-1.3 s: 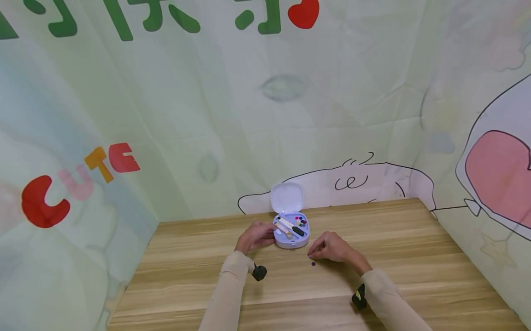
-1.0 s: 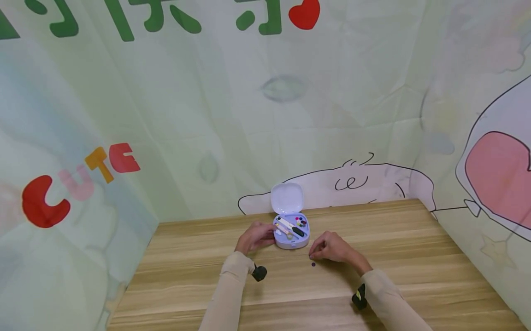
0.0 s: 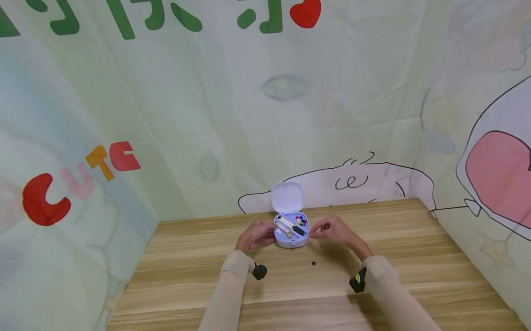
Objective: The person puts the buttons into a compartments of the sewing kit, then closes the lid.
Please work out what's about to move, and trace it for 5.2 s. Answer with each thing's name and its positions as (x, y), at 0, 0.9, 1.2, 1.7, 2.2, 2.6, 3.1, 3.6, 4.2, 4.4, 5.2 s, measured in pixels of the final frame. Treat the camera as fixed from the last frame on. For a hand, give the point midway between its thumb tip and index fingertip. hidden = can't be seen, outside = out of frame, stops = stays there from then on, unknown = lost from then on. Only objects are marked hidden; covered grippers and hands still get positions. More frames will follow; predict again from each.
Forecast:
small green button: (310, 235) (306, 220) (304, 216) (302, 218) stops
right hand: (300, 234) (295, 218) (294, 214) (291, 212) (292, 214) (294, 220) (297, 240) (300, 258) (301, 262) stops

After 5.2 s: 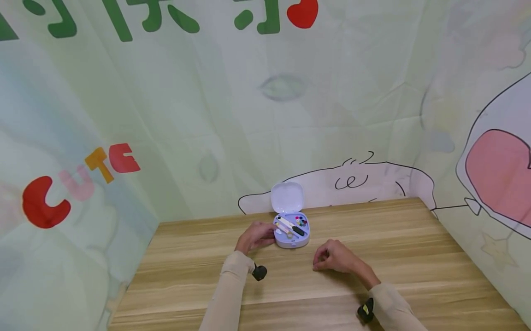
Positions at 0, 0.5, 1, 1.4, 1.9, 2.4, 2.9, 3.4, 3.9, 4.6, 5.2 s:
small dark purple button: (314, 266) (314, 264) (311, 245) (307, 231) (302, 216) (299, 213) hidden hidden hidden hidden hidden
pale lavender sewing kit lid: (287, 198) (287, 198) (287, 198) (287, 198) (287, 198) (287, 198) (287, 198) (287, 198) (287, 198) (288, 201) (290, 209)
right hand: (303, 264) (304, 260) (301, 243) (297, 228) (292, 214) (288, 210) (290, 206) (295, 193) (293, 189) (295, 192) (295, 202)

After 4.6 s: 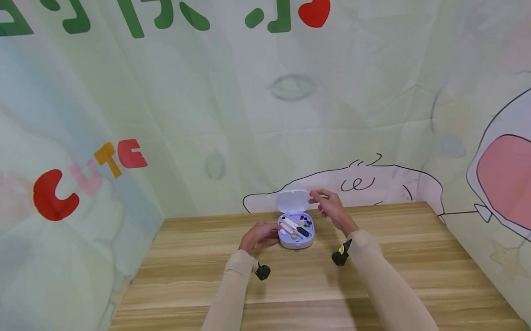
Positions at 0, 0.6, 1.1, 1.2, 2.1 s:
pale lavender sewing kit lid: (293, 201) (295, 209) (295, 219) (295, 221) (296, 226)
right hand: (300, 193) (300, 203) (299, 217) (299, 219) (298, 225)

